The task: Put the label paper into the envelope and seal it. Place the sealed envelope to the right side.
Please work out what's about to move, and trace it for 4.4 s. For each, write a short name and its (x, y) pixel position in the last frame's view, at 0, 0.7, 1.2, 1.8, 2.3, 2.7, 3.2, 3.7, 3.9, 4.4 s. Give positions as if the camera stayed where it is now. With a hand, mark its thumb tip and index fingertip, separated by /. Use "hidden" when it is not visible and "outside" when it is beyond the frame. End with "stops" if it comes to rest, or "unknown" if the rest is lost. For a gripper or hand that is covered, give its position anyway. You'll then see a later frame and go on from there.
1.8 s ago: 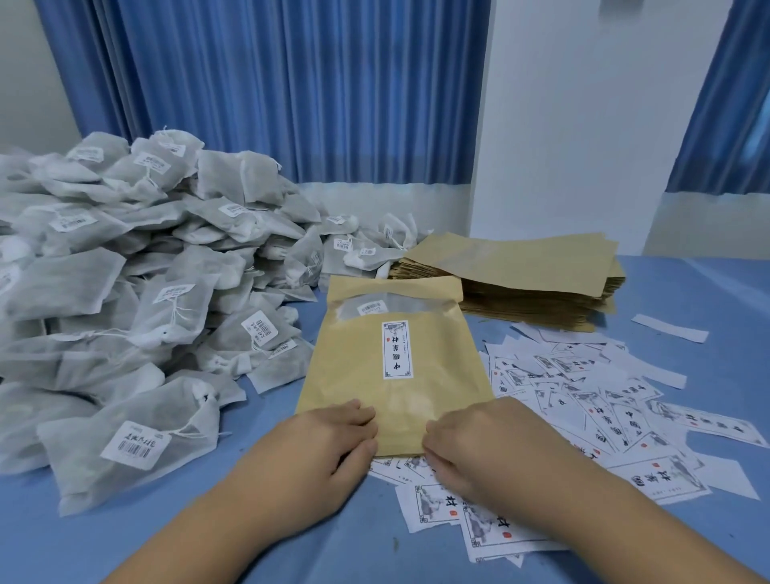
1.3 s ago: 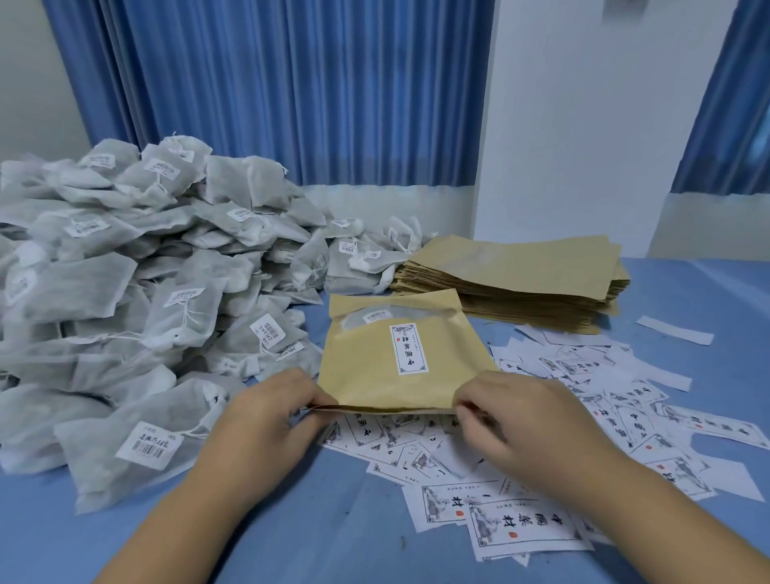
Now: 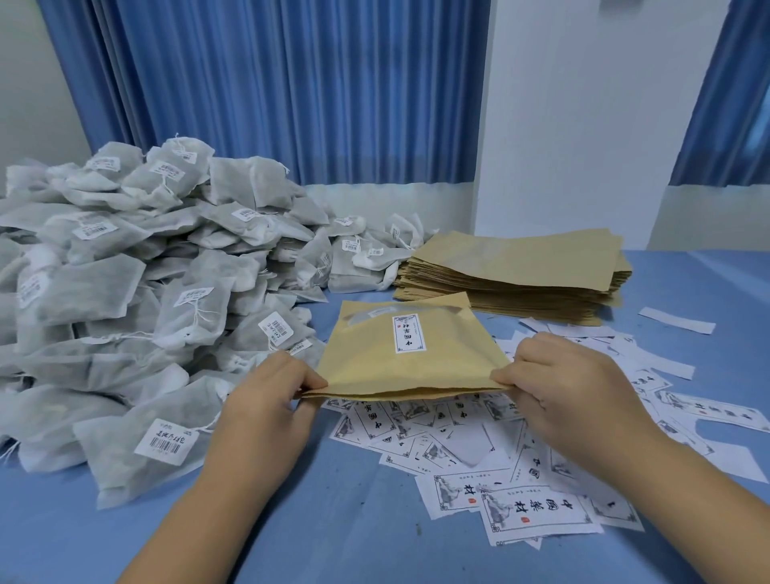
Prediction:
kraft envelope with white label: (407, 349) (411, 358) (421, 351) (421, 344) (419, 343) (434, 346) (380, 356) (519, 259) (724, 251) outside
left hand: (311, 407)/(319, 400) (331, 444)/(342, 420) (387, 426)/(379, 412) (427, 428)/(414, 418) (431, 417)/(411, 413) (342, 366)/(323, 353) (286, 382)/(305, 355) (404, 314)/(423, 300) (559, 298)/(561, 299) outside
right hand: (515, 392)/(507, 386) (503, 419)/(490, 419) (493, 423)/(479, 419) (481, 412)/(481, 416) (484, 410)/(475, 405) (492, 387)/(474, 335) (440, 425)/(404, 388) (539, 364)/(518, 326) (723, 376)/(687, 332) outside

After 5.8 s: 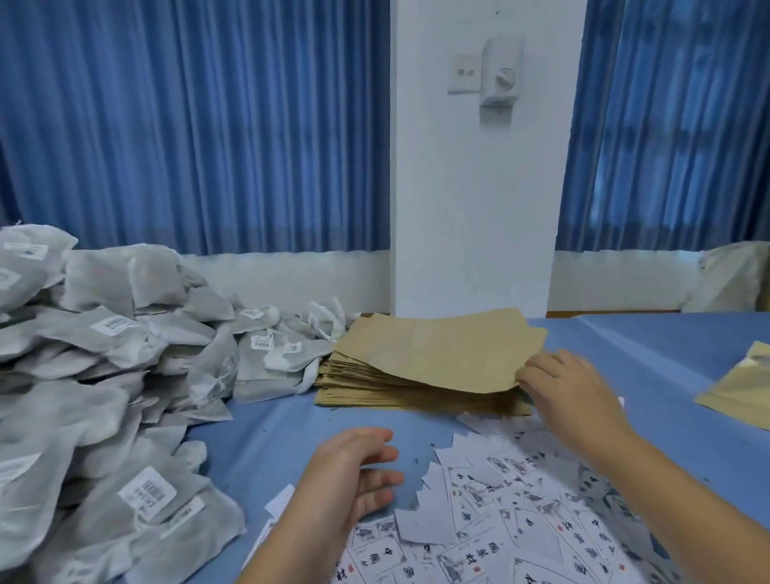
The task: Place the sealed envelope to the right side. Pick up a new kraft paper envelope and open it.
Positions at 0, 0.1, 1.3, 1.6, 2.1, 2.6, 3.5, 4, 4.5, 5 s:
plain kraft envelope: (443, 347) (438, 350) (398, 369) (395, 375) (405, 374) (405, 381) (388, 387) (374, 390) (366, 400) (358, 391)
left hand: (378, 436)/(392, 438) (383, 430)/(394, 430) (354, 411)/(361, 407) (359, 420)/(368, 403) (373, 402)/(368, 379) (378, 412)/(380, 390) (377, 413)/(385, 395) (370, 427)/(387, 399) (354, 434)/(368, 407) (340, 424)/(349, 402)
right hand: (532, 390)/(527, 387) (501, 386)/(502, 392) (386, 415)/(383, 426) (367, 422)/(368, 422) (376, 420)/(377, 409) (388, 428)/(386, 416) (380, 400)/(389, 412) (376, 404)/(386, 412) (341, 426)/(353, 432) (357, 424)/(352, 421)

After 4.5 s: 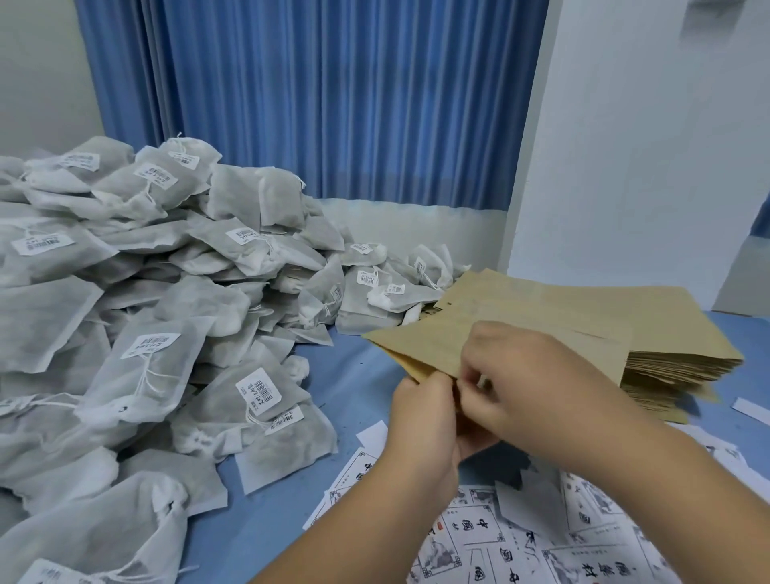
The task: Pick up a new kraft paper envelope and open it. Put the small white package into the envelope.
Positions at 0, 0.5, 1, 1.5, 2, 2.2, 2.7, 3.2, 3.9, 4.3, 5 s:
plain kraft envelope: (499, 352) (489, 339) (499, 354) (511, 345) (535, 342) (534, 343) (530, 346) (535, 341) (556, 365) (549, 347) (547, 333)
small white sachet: (286, 443) (286, 443) (286, 443) (286, 443) (289, 436) (303, 438) (314, 409) (358, 388) (515, 384) (519, 374) (526, 357)
left hand: (460, 389)/(483, 363) (445, 375)/(464, 352) (446, 407)/(450, 389) (458, 355)/(456, 365) (335, 441)/(324, 392) (334, 461)/(336, 408) (337, 399)/(350, 384) (363, 407)/(375, 341) (512, 387)/(486, 396) (520, 353)/(524, 362) (529, 369)/(543, 337)
right hand: (453, 376)/(465, 386) (469, 379)/(465, 374) (523, 331)/(505, 321) (534, 334)/(492, 323) (555, 328)/(502, 314) (552, 327)/(503, 311) (550, 328)/(501, 307) (548, 327)/(500, 309) (545, 331)/(503, 326) (548, 315)/(504, 314) (547, 317)/(508, 306)

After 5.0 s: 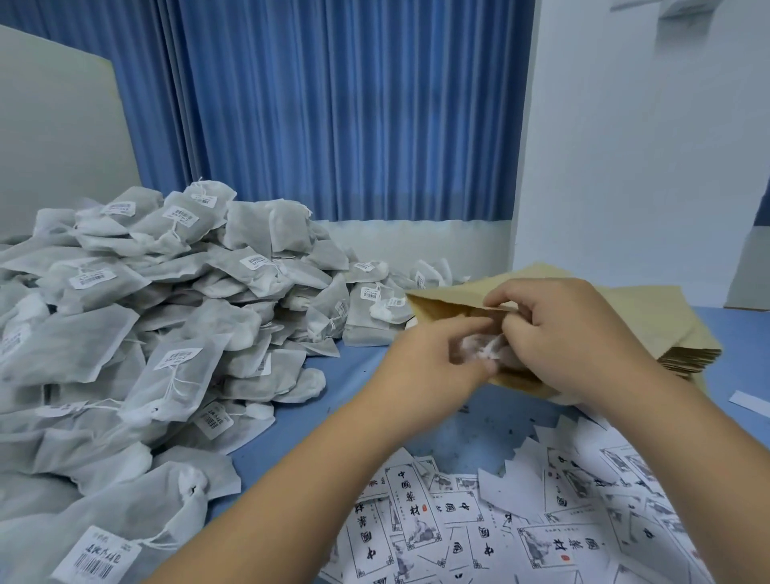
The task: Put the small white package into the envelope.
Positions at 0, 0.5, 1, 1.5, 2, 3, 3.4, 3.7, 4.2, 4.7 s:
plain kraft envelope: (511, 331) (510, 346) (518, 345) (515, 347) (515, 349) (535, 340) (547, 333) (544, 337) (562, 307) (572, 300)
small white sachet: (487, 352) (482, 368) (485, 366) (485, 368) (484, 370) hidden hidden hidden hidden hidden
small white sachet: (289, 383) (286, 381) (312, 363) (359, 394) (356, 392) (485, 380) (527, 368) (523, 375) (530, 372) (526, 369)
left hand: (495, 363)/(507, 334) (297, 389)/(303, 369) (313, 370)/(313, 365) (396, 387)/(386, 372) (377, 392)/(366, 366) (480, 395)/(478, 351) (508, 371)/(510, 312) (496, 363)/(502, 344) (512, 374)/(520, 357) (521, 373)/(516, 349)
right hand: (510, 316)/(476, 309) (509, 331)/(476, 322) (510, 328)/(478, 317) (510, 330)/(478, 320) (511, 334)/(477, 326) (519, 325)/(482, 324) (517, 317)/(487, 323) (525, 321)/(496, 329) (517, 312)/(479, 314) (513, 313)/(476, 308)

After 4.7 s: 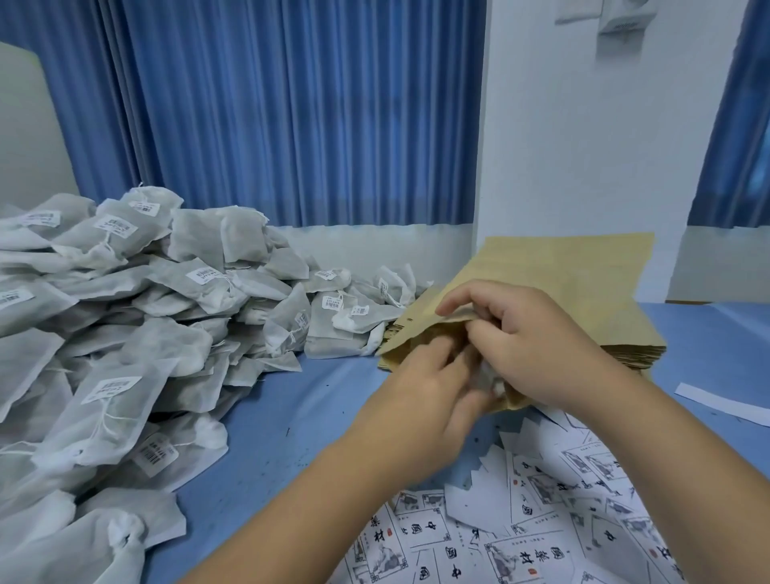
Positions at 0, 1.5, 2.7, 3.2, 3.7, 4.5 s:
plain kraft envelope: (529, 307) (452, 337) (438, 357) (454, 352) (475, 354) (485, 346)
small white sachet: (487, 379) (468, 360) (422, 372) (444, 366) (473, 369) hidden
small white sachet: (103, 412) (103, 412) (112, 403) (298, 348) (435, 368) (499, 365)
left hand: (483, 383)/(478, 357) (420, 414)/(440, 378) (175, 419)/(158, 373) (289, 363)/(309, 342) (406, 373)/(416, 382) (503, 371)/(484, 355)
right hand: (473, 322)/(436, 319) (464, 311)/(424, 314) (433, 346)/(411, 344) (459, 335)/(434, 332) (461, 334)/(444, 330) (494, 309)/(475, 309)

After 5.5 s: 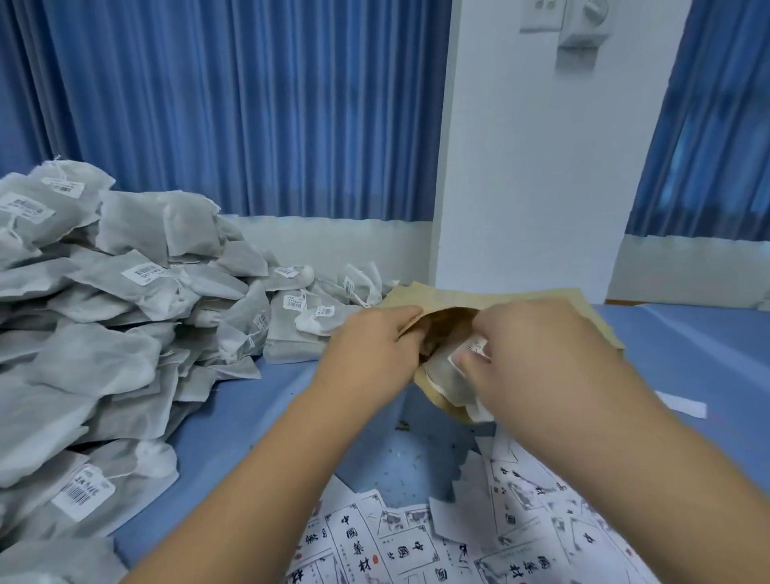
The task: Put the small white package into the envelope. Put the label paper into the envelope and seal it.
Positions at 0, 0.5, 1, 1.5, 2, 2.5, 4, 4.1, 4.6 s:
plain kraft envelope: (469, 337) (468, 338) (487, 330) (480, 316) (481, 347) (487, 358) (486, 340) (485, 346) (501, 358)
small white sachet: (460, 371) (456, 360) (458, 356) (461, 351) (463, 346) (487, 358) (479, 347) (483, 357) (495, 362)
printed white label paper: hidden hidden hidden hidden (449, 535) (456, 542) hidden (468, 390) (473, 393)
left hand: (419, 323)/(433, 329) (441, 311)/(450, 293) (439, 298)/(454, 277) (438, 291)/(461, 265) (419, 308)/(444, 298) (445, 330)/(469, 319) (459, 328)/(482, 330) (460, 335)/(480, 322) (439, 324)/(466, 319)
right hand: (459, 347)/(487, 367) (506, 386)/(490, 353) (487, 356)/(468, 330) (446, 333)/(448, 329) (477, 496)/(420, 477) (468, 521)/(432, 525) (465, 381)/(453, 388) (483, 403)/(461, 410) (518, 451)/(528, 385)

